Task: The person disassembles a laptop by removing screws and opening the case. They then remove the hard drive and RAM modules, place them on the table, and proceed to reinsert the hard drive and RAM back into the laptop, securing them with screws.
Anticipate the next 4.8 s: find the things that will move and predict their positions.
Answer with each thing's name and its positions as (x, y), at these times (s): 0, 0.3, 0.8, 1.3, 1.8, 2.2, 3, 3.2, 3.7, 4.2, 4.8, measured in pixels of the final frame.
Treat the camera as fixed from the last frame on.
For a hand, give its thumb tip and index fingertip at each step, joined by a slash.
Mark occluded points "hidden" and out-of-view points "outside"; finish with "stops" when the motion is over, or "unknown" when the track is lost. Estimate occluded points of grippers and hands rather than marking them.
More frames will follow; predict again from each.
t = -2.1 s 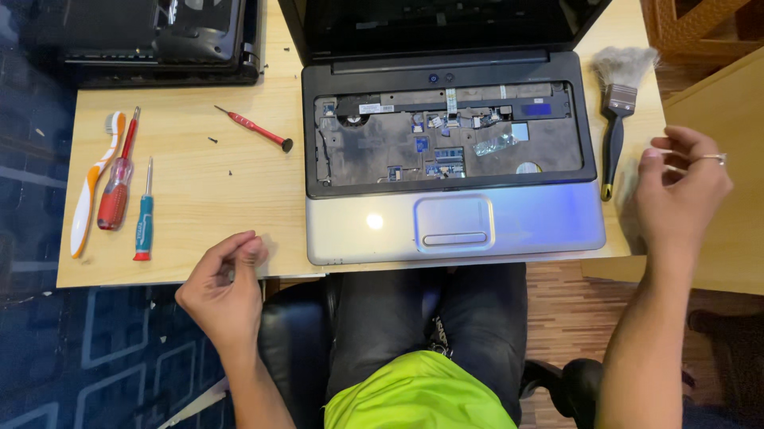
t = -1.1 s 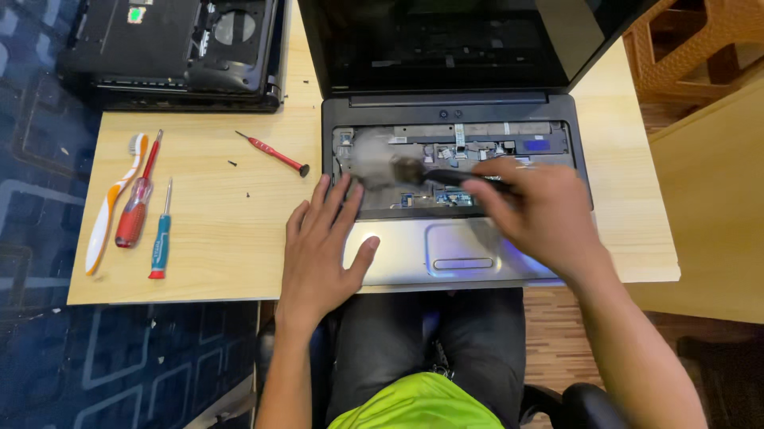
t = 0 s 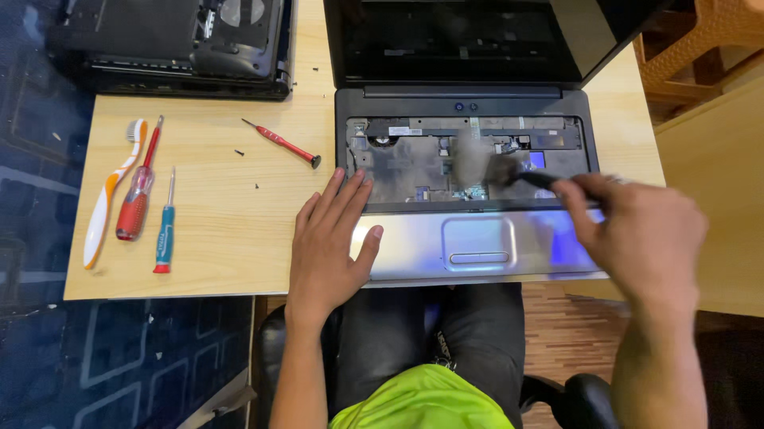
black-handled paintbrush: (516, 173) (530, 189) (627, 148) (602, 121) (610, 135) stops
left hand: (378, 233)/(373, 190) (376, 233)/(370, 190) (377, 240)/(373, 196) (375, 236)/(369, 195) (281, 198)/(290, 173) (225, 199)/(230, 184) (308, 159)/(313, 147) (319, 148)/(326, 136) (325, 168)/(338, 158) (301, 179)/(315, 168) (309, 184)/(323, 174)
right hand: (561, 192)/(579, 186) (594, 215)/(602, 214) (669, 192)/(674, 188) (611, 182)/(606, 192) (617, 199)/(631, 179) unknown

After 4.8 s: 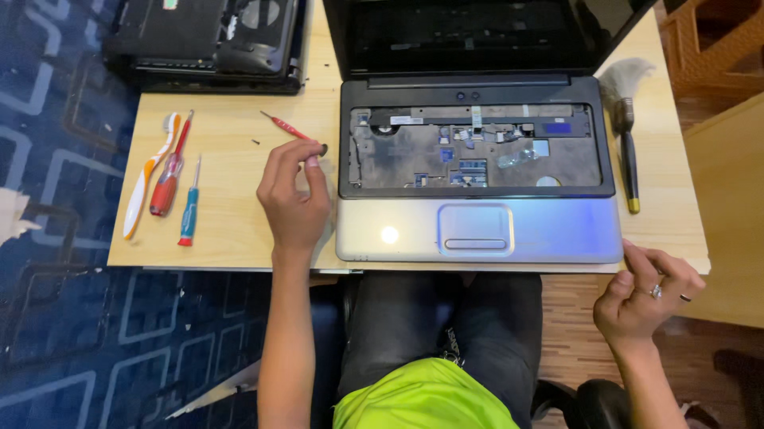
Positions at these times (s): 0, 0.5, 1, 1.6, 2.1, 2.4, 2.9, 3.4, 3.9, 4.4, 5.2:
left hand: (308, 165)/(321, 156) (255, 161)/(265, 146) (247, 168)/(250, 164) (267, 176)/(269, 173) (257, 179)/(260, 180) (259, 181)/(260, 177) (255, 185)/(266, 174) (254, 187)/(264, 174) (254, 191)/(262, 172) (259, 191)/(273, 180) unknown
right hand: (631, 281)/(627, 249) (631, 277)/(627, 247) (653, 194)/(652, 222) (627, 186)/(647, 164) (627, 183)/(647, 161) (628, 184)/(647, 161) (626, 181)/(640, 159) (623, 179)/(637, 158) (623, 178)/(637, 158) (621, 181)/(637, 163) (627, 182)/(654, 154)

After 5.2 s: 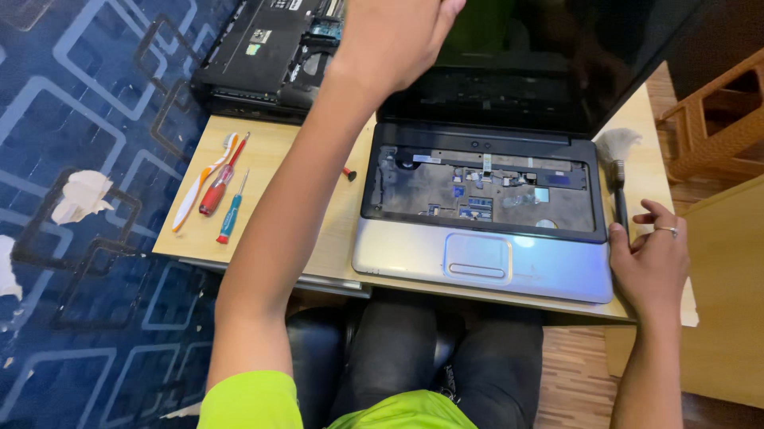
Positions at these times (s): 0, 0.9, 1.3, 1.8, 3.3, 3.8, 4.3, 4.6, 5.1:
black and silver Compaq laptop: hidden (487, 206) (486, 211) (507, 191) hidden hidden (501, 229) (489, 206) (485, 206)
right hand: (620, 234)/(644, 211) (634, 262)/(638, 232) (575, 312)/(596, 256) (640, 253)/(676, 233) unknown

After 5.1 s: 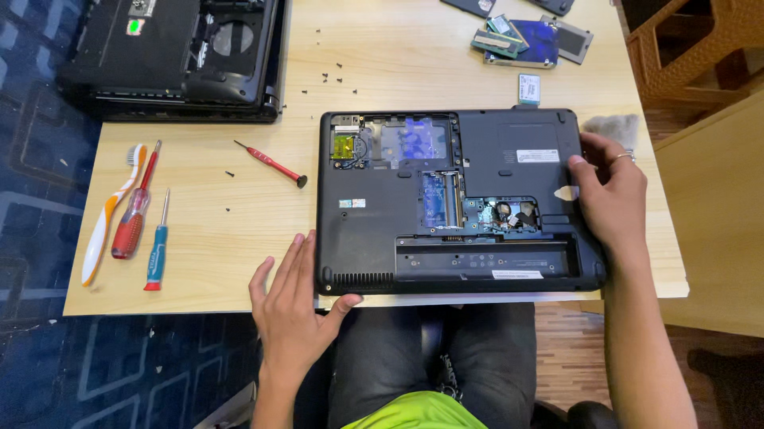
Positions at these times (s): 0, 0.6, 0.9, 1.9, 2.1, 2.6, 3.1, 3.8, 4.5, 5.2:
hard drive in metal caddy: (529, 45) (529, 45) (529, 45) (521, 36) (524, 48) (530, 126) (582, 155) (584, 180) (551, 207) (419, 117)
left hand: (361, 303)/(314, 246) (318, 307)/(309, 269) (297, 270)/(301, 249) (387, 133)/(387, 133) (385, 131)/(385, 134) (386, 133)/(385, 137) (388, 138)/(387, 140) (390, 139)/(386, 142) (373, 122)/(371, 117) (356, 114)/(358, 124)
right hand: (579, 167)/(581, 143) (582, 131)/(570, 126) (657, 115)/(659, 108) (506, 79)/(527, 21) (518, 82)/(534, 15) (550, 168)/(528, 74) (657, 163)/(556, 94) (582, 227)/(595, 107) (544, 247)/(547, 168) (421, 158)/(414, 64)

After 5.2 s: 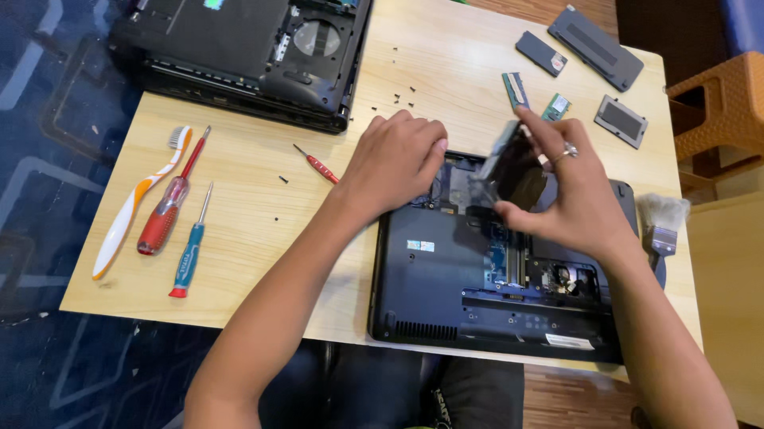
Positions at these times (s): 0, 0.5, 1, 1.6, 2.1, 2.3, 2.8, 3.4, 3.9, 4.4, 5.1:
black and silver Compaq laptop: (501, 256) (501, 256) (501, 256) (503, 253) (486, 273) (486, 282) (486, 281) (487, 313) (487, 307) (487, 287) (491, 261)
hard drive in metal caddy: (513, 169) (526, 132) (476, 158) (673, 297) (691, 320) (711, 301) (658, 188) (515, 125) (413, 121) (349, 138) (605, 317)
thin red precision screwdriver: (322, 168) (322, 168) (322, 168) (322, 168) (322, 168) (307, 186) (283, 195) stops
left hand: (442, 150)/(437, 158) (503, 188)/(499, 154) (443, 122)/(456, 133) (464, 184)/(446, 158) (445, 199)/(409, 197) (427, 213)/(383, 205) (393, 281)/(356, 278) (442, 423)/outside outside outside/(590, 412) outside/(468, 405)
right hand: (505, 211)/(522, 117) (530, 125)/(552, 124) (480, 207)/(506, 105) (641, 338)/(693, 298) (657, 347)/(706, 336) (672, 325)/(716, 312) (631, 222)/(667, 196) (501, 172)/(547, 113) (410, 168)/(444, 97) (346, 189)/(372, 103) (606, 367)/(630, 285)

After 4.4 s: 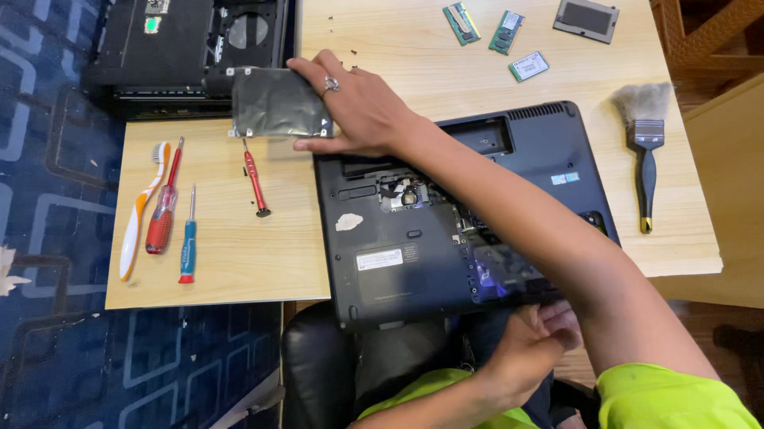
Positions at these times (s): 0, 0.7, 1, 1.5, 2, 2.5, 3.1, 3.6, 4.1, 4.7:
black and silver Compaq laptop: (460, 214) (454, 187) stops
hard drive in metal caddy: (282, 104) (560, 210) (629, 191) (486, 276) (441, 295) (459, 299) (507, 313) (534, 289) (504, 285) (502, 235)
left hand: (584, 345)/(589, 314) (451, 342)/(452, 323) (401, 324)/(401, 327) (481, 303)/(471, 261) (420, 309)/(464, 301) (433, 316)/(474, 287) (471, 296)/(471, 322) (554, 354)/(503, 262) (531, 347)/(500, 255) (508, 283)/(507, 213)
right hand: (293, 151)/(294, 66) (572, 259)/(578, 173) (623, 248)/(661, 167) (478, 354)/(542, 310) (509, 355)/(512, 309) (541, 320)/(538, 270) (553, 337)/(542, 298) (562, 323)/(565, 292) (522, 308)/(530, 289) (639, 212)/(635, 205)

